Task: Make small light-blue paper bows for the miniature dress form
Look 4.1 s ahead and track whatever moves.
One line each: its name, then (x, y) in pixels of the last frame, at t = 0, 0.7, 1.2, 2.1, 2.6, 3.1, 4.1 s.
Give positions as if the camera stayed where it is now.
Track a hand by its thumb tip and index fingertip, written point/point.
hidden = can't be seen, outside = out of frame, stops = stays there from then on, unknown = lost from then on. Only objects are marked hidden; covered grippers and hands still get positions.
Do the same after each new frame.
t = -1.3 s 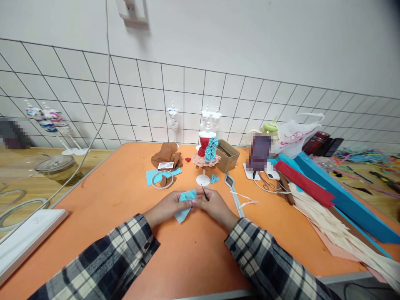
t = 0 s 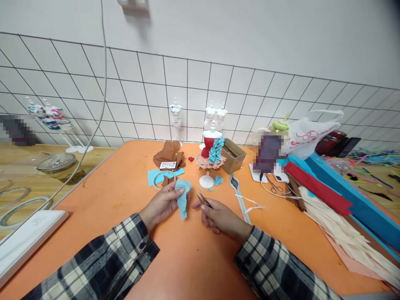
light-blue crepe paper strip: (182, 197) (184, 199) (189, 202) (190, 207) (189, 195) (190, 200) (194, 205)
black thread snips: (206, 202) (205, 215) (204, 214) (205, 207) (201, 205) (200, 207) (208, 213)
left hand: (186, 191)/(185, 185) (192, 196)/(194, 186) (195, 202)/(197, 184) (195, 205)/(199, 185) (192, 194)/(193, 180) (196, 206)/(195, 179) (197, 204)/(201, 192)
right hand: (201, 202)/(197, 207) (201, 202)/(196, 216) (199, 205)/(196, 217) (201, 201)/(201, 213) (202, 202)/(200, 215) stops

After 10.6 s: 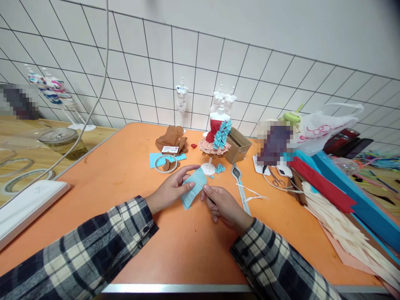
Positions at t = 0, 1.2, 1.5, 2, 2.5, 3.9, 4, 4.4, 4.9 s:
light-blue crepe paper strip: (194, 187) (192, 194) (191, 194) (191, 198) (192, 198) (188, 201) (187, 202) (188, 206) (187, 210)
left hand: (197, 183)/(199, 167) (197, 187)/(202, 177) (197, 189)/(203, 179) (199, 192)/(203, 184) (198, 190)/(203, 182) (200, 193)/(202, 195) (200, 192)/(202, 194) (201, 197)/(198, 204) (201, 202)/(197, 206)

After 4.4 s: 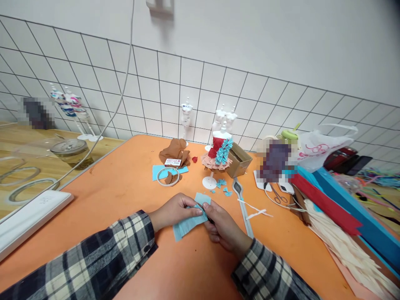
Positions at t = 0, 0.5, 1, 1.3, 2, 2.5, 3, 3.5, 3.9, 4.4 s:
light-blue crepe paper strip: (190, 222) (189, 226) (188, 227) (187, 228) (188, 228) (187, 223) (190, 210) (190, 212) (190, 208) (193, 201)
small light-blue paper piece: hidden hidden hidden hidden hidden (204, 200) (200, 226) (195, 199) (193, 195) (194, 190)
black thread snips: (206, 214) (206, 218) (206, 218) (206, 218) (202, 213) (215, 199) (211, 210) (199, 193) (196, 194) (208, 197)
left hand: (203, 213)/(200, 220) (203, 218)/(199, 223) (204, 220)/(202, 224) (204, 220)/(201, 224) (204, 221)/(201, 225) (203, 213)/(206, 208) (196, 191)/(198, 189) (191, 208)/(188, 200) (190, 204)/(182, 198) (193, 247)/(199, 227)
right hand: (203, 203)/(201, 210) (202, 206)/(199, 211) (203, 207)/(200, 213) (202, 208)/(199, 213) (201, 206)/(197, 212) (207, 200)/(209, 204) (204, 213)/(205, 214) (198, 198)/(200, 191) (199, 198)/(196, 189) (235, 198)/(230, 193)

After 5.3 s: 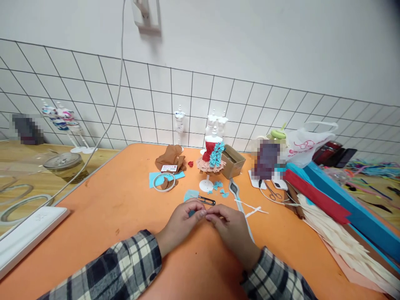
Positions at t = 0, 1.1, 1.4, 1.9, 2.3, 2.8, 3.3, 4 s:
short white tape strip: hidden hidden hidden hidden hidden (256, 207) (243, 200) (202, 199)
left hand: (207, 210)/(205, 217) (217, 227)/(223, 223) (251, 226)/(254, 224) (252, 211)/(251, 208) (250, 211)/(248, 211) (249, 214)/(248, 211) (240, 196)/(238, 203) (198, 197)/(204, 203)
right hand: (209, 214)/(204, 216) (267, 195)/(262, 196) (258, 208)/(249, 201) (256, 209)/(254, 210) (253, 208)/(251, 210) (269, 198)/(269, 187) (257, 203)/(254, 188) (212, 201)/(201, 198)

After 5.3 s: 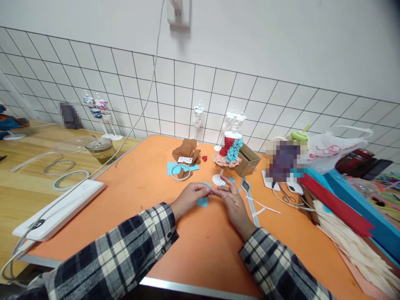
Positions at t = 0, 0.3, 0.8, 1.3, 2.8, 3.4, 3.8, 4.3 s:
short white tape strip: (212, 190) (211, 190) (214, 189) (215, 189) (216, 193) (214, 184) (215, 182) (217, 187)
left hand: (212, 189)/(214, 196) (210, 189)/(211, 195) (213, 187)/(215, 191) (213, 189)/(214, 193) (217, 194)/(217, 200) (216, 196)/(219, 184) (207, 188)/(217, 184) (210, 189)/(220, 190)
right hand: (223, 192)/(212, 190) (221, 193)/(210, 190) (224, 190)/(213, 187) (224, 189)/(217, 188) (219, 193)/(218, 196) (252, 155)/(253, 149) (220, 190)/(218, 184) (220, 190)/(218, 189)

